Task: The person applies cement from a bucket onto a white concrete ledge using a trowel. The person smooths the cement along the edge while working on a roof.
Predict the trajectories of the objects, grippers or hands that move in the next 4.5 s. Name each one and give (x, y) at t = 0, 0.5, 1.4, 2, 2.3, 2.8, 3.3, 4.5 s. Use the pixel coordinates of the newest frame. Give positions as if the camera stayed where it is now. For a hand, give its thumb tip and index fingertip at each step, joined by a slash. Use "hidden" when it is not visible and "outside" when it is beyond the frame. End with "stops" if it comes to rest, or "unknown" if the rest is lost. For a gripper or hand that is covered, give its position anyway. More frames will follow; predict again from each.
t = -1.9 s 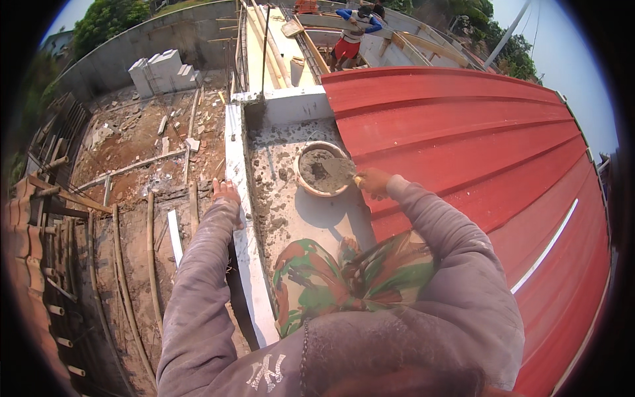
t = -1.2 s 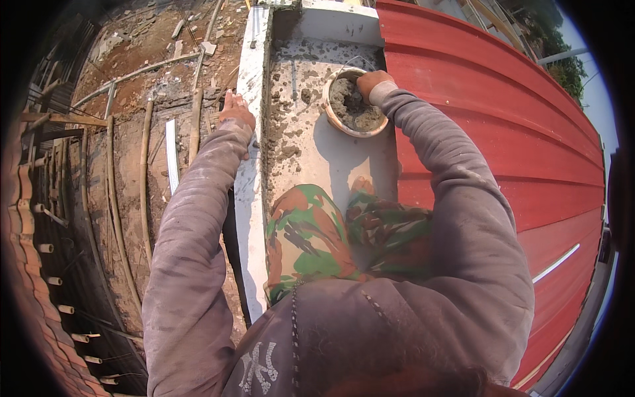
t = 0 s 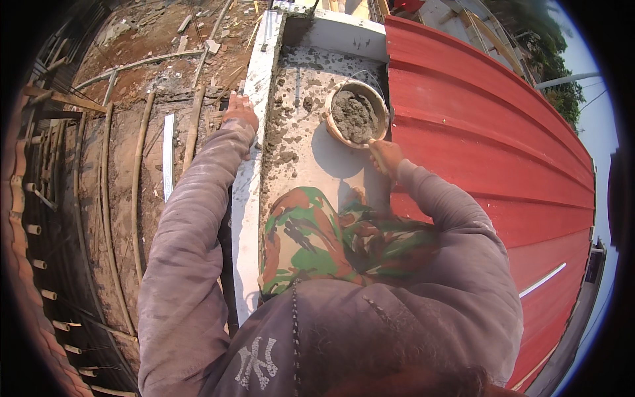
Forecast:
trowel with wooden handle: (368, 140) (367, 126) (362, 127) (348, 135) (323, 138) (299, 138) (277, 159) (278, 162)
left hand: (246, 125)/(249, 104) (243, 133)/(248, 106) (241, 142)/(248, 105) (243, 151)/(248, 99) (246, 159)/(247, 101) unknown
right hand: (372, 141)/(369, 149) (368, 136)/(370, 137) (361, 128)/(359, 135) (346, 134)/(342, 139) (323, 145)/(315, 148) (294, 146)/(286, 150) (278, 153)/(277, 163) (275, 157)/(279, 166)

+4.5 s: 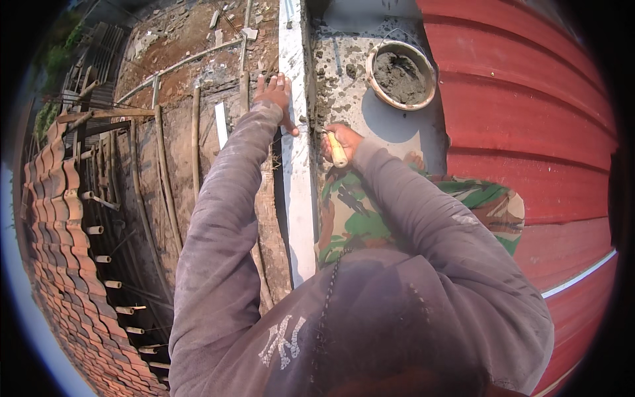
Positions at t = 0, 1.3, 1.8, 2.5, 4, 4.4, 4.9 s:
trowel with wooden handle: (326, 132) (410, 94) (328, 88) (324, 90) (331, 126) (322, 118) (335, 74)
right hand: (322, 128)/(327, 136) (410, 97)/(407, 107) (323, 95)/(324, 99) (324, 84)/(323, 100) (329, 116)/(329, 132) (320, 107)/(319, 123) (338, 76)/(342, 91)

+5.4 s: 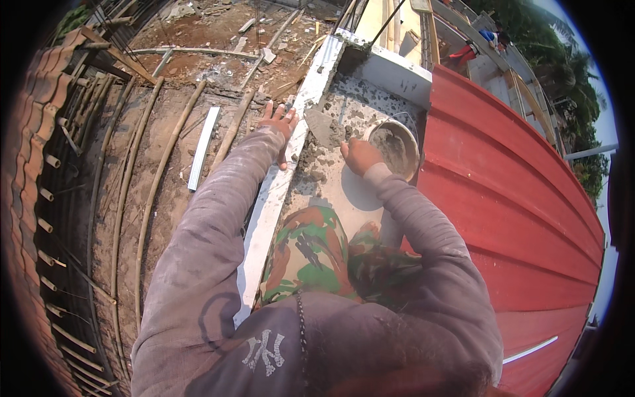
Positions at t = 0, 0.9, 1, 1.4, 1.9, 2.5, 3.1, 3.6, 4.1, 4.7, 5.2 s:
trowel with wooden handle: (332, 138) (312, 180) (312, 198) (397, 153) (404, 173) (390, 135) (407, 155) (397, 159) (386, 155) (387, 160) (390, 172)
right hand: (343, 145)/(353, 150) (312, 169)/(309, 182) (313, 182)/(310, 197) (391, 170)/(394, 164) (405, 189)/(410, 183) (398, 153)/(404, 145) (421, 165)/(422, 164) (404, 177)/(404, 172) (388, 176)/(391, 173) (390, 181)/(393, 178) (405, 176)/(390, 171)

